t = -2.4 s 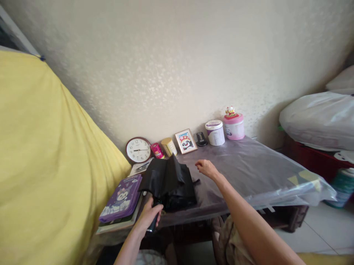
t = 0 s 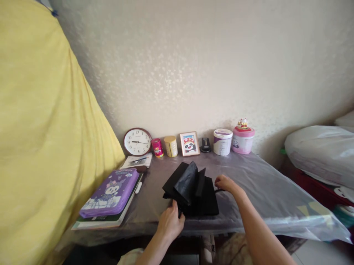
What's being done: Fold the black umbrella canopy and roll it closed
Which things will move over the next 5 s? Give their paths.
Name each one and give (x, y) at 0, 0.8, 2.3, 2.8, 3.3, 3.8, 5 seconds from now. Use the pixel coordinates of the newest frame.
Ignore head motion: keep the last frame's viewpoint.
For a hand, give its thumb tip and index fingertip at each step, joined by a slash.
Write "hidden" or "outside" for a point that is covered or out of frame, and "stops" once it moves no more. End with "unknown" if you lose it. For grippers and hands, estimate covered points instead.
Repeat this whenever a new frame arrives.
black folding umbrella: (190, 190) (192, 191) (186, 186) (187, 186) (188, 186) (188, 189) (183, 188)
left hand: (182, 213)/(177, 202) (184, 212)/(180, 197) (180, 218)/(173, 200) (180, 217)/(174, 202) (182, 219)/(176, 195) (182, 219)/(174, 195) (182, 216)/(173, 196)
right hand: (214, 184)/(215, 186) (194, 168)/(191, 166) (169, 192)/(171, 186) (176, 192)/(172, 191) (176, 188)/(173, 187) (177, 172)/(177, 175) (182, 178)/(182, 175)

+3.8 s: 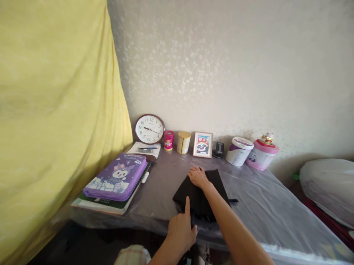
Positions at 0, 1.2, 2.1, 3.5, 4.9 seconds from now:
left hand: (192, 226)/(186, 197) (193, 223)/(184, 198) (191, 223)/(183, 204) (196, 221)/(194, 198) (192, 221)/(189, 198)
right hand: (189, 173)/(187, 175) (201, 182)/(200, 179) (186, 180)/(184, 183) (187, 174)/(184, 172) (210, 186)/(210, 184)

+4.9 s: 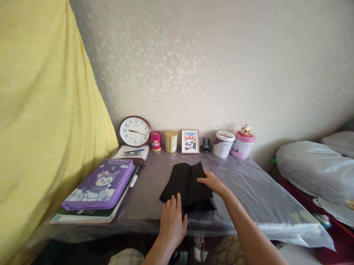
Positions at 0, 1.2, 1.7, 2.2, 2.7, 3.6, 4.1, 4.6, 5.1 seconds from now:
left hand: (182, 214)/(178, 194) (180, 211)/(176, 201) (189, 208)/(192, 198) (184, 205)/(186, 196) (181, 204)/(184, 194) (180, 205)/(184, 193) (180, 207)/(183, 193) (179, 207)/(182, 193) (179, 209)/(178, 193)
right hand: (197, 179)/(196, 178) (172, 174)/(171, 175) (174, 179)/(170, 176) (175, 181)/(170, 179) (179, 183)/(173, 183) (175, 176)/(173, 175) (200, 173)/(200, 171) (197, 178)/(197, 178) (185, 172)/(185, 169)

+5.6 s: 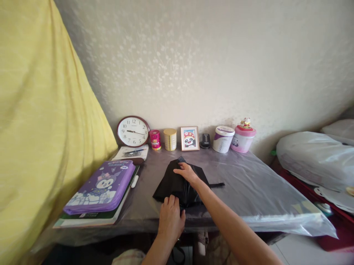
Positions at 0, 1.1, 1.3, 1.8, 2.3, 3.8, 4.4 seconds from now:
left hand: (181, 209)/(179, 202) (185, 203)/(185, 189) (184, 204)/(183, 189) (185, 205)/(184, 189) (185, 205)/(183, 189) (183, 207)/(183, 189) (177, 211)/(180, 192)
right hand: (174, 170)/(175, 165) (173, 175)/(168, 172) (175, 177)/(170, 176) (175, 169)/(173, 166) (177, 170)/(174, 169) (195, 177)/(194, 176) (181, 170)/(180, 168)

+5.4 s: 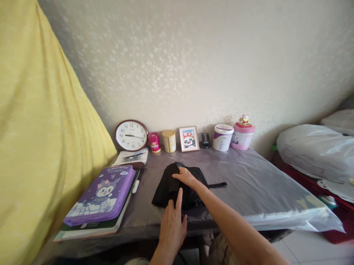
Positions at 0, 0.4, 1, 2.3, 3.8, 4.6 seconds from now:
left hand: (180, 214)/(179, 192) (180, 213)/(179, 192) (179, 213)/(176, 193) (182, 213)/(173, 194) (179, 210)/(175, 191) (177, 206)/(174, 191)
right hand: (173, 176)/(176, 175) (170, 177)/(170, 174) (178, 169)/(175, 166) (181, 176)/(177, 177) (200, 169)/(200, 168) (189, 172)/(190, 171)

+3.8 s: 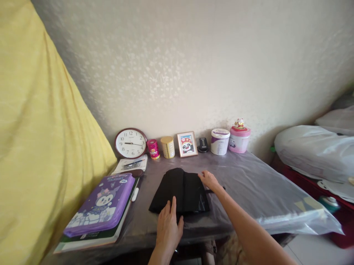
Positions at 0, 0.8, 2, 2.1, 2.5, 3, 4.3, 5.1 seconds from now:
left hand: (177, 217)/(173, 198) (175, 213)/(172, 198) (173, 210)/(176, 206) (179, 210)/(183, 203) (180, 209)/(180, 197) (176, 205)/(177, 205) (175, 211)/(177, 200) (174, 215)/(176, 199)
right hand: (198, 174)/(198, 173) (186, 177)/(187, 177) (166, 180)/(170, 178) (166, 180)/(170, 178) (165, 179)/(165, 177) (166, 182)/(164, 180) (163, 191)/(163, 195) (195, 176)/(196, 175)

